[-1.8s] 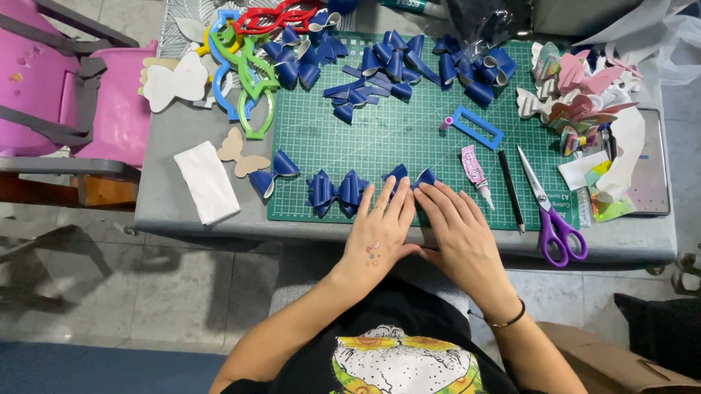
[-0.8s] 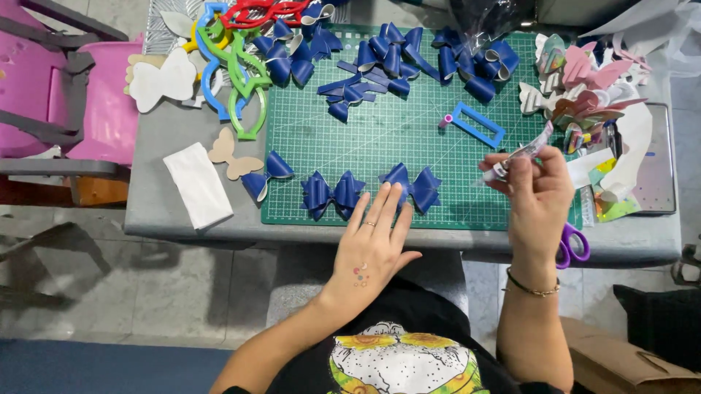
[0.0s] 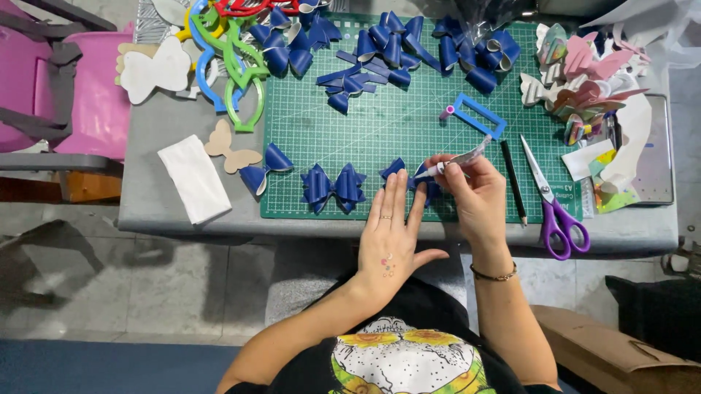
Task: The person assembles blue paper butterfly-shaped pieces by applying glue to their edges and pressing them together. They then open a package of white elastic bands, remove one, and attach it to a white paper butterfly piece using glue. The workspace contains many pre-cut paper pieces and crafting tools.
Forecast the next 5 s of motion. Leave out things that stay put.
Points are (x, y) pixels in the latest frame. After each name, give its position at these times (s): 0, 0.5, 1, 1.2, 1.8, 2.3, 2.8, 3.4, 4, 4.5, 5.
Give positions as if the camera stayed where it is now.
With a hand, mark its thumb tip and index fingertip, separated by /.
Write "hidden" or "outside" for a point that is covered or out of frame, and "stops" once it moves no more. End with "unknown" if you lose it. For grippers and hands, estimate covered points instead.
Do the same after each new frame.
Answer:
pink and white glue tube: (456, 162) (448, 161) (444, 161) (445, 162) (449, 162) (466, 152) (465, 169) (481, 170) stops
medium blue bow piece: (266, 170) (266, 170) (266, 170) (266, 170) (266, 170) (266, 170) (274, 156) (281, 150) (433, 173) (417, 179) (414, 178)
left hand: (449, 255)/(425, 185) (447, 255)/(425, 186) (446, 255)/(425, 185) (446, 255)/(426, 187) (444, 258)/(430, 187) (442, 257)/(433, 186) (308, 183)/(279, 162) (285, 161)/(279, 153) (421, 184)/(420, 176) (407, 173)/(395, 187) (404, 175)/(390, 186)
right hand: (448, 162)/(443, 156) (433, 165)/(432, 159) (428, 165)/(430, 158) (428, 165)/(429, 159) (433, 165)/(435, 160) (456, 156)/(452, 152) (475, 172)/(481, 162) (486, 175)/(492, 169) (445, 180)/(448, 164) (427, 181)/(430, 164) (424, 183)/(428, 166)

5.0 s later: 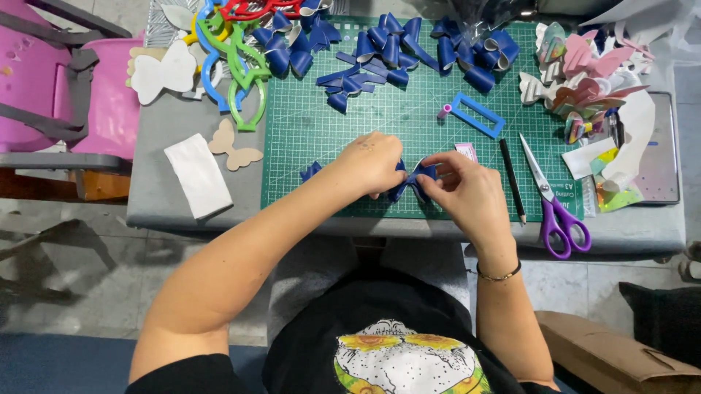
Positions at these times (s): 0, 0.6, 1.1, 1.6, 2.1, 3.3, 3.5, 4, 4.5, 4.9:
left hand: (400, 173)/(387, 184) (403, 174)/(388, 180) (391, 172)/(396, 149) (401, 185)/(404, 181) (408, 216)/(410, 180) (407, 246)/(410, 182) stops
right hand: (419, 180)/(423, 164) (419, 178)/(423, 163) (419, 180)/(428, 172) (419, 186)/(414, 181) (409, 222)/(415, 180) (392, 239)/(415, 181) stops

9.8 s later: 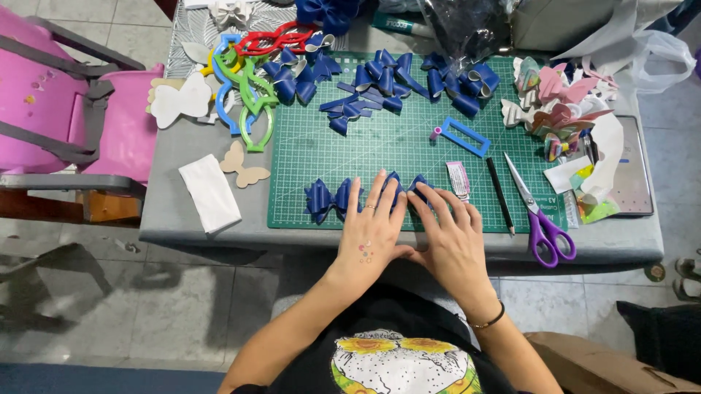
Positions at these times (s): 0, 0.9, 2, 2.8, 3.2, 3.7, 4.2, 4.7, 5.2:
pink and white glue tube: (459, 182) (461, 182) (433, 175) (421, 174) (420, 174) (422, 175) (429, 171) (449, 187) (445, 183)
left hand: (407, 255)/(404, 196) (402, 257)/(386, 207) (435, 266)/(411, 198) (431, 263)/(412, 201) (431, 263)/(412, 203) (429, 264)/(412, 201) (430, 267)/(415, 201) (366, 164)/(345, 136) (357, 136)/(341, 117)
right hand: (395, 250)/(411, 194) (454, 193)/(468, 178) (424, 177)/(420, 171) (413, 179)/(414, 177) (413, 180)/(414, 178) (417, 181)/(417, 178) (428, 176)/(427, 173) (461, 192)/(465, 178) (465, 185)/(470, 171)

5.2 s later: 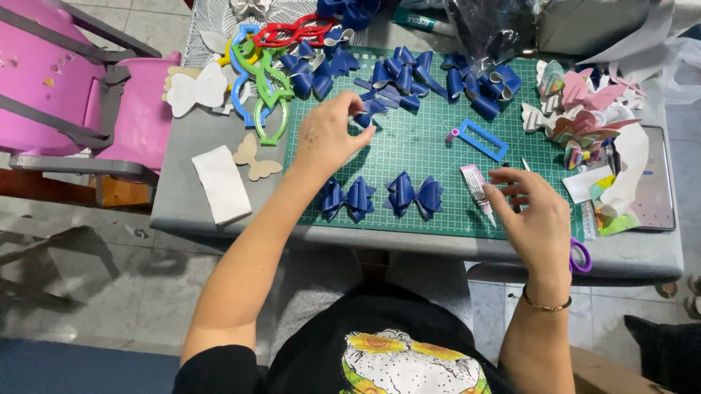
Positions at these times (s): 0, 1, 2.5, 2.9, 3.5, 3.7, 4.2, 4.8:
small blue bow piece: (367, 114) (430, 179) (413, 193) (415, 194) (418, 184) stops
left hand: (375, 131)/(361, 111) (425, 189)/(422, 181) (408, 189)/(394, 202) (406, 190)/(401, 167) (413, 197)/(415, 195) (405, 210)/(415, 195) (411, 224)/(416, 196) (422, 257)/(414, 197)
right hand: (485, 186)/(491, 172) (435, 177)/(442, 166) (421, 195)/(425, 184) (423, 194)/(425, 192) (417, 217)/(416, 201) (416, 220)/(416, 195) (415, 226)/(418, 194) (401, 245)/(417, 195)

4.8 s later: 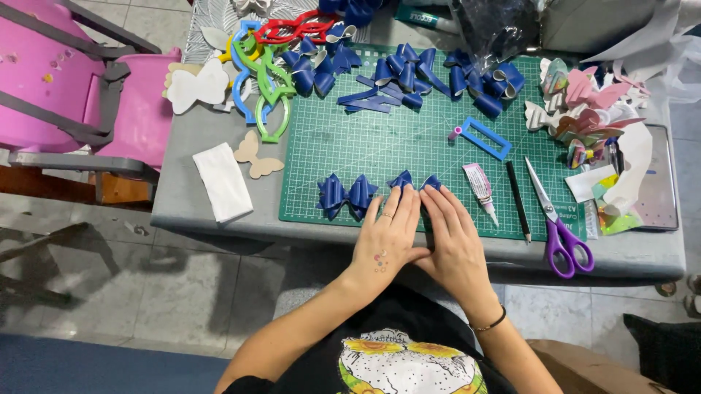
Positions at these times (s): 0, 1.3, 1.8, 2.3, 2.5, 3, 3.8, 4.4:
clear package of white elastic bands: hidden outside outside (532, 25) (544, 35) (507, 173) (510, 183) (506, 180)
left hand: (423, 256)/(417, 196) (429, 253)/(421, 196) (434, 256)/(423, 195) (433, 253)/(421, 190) (434, 249)/(422, 190) (431, 251)/(420, 194) (431, 250)/(419, 195) (414, 231)/(412, 194)
right hand: (403, 244)/(419, 193) (443, 173)/(443, 122) unknown

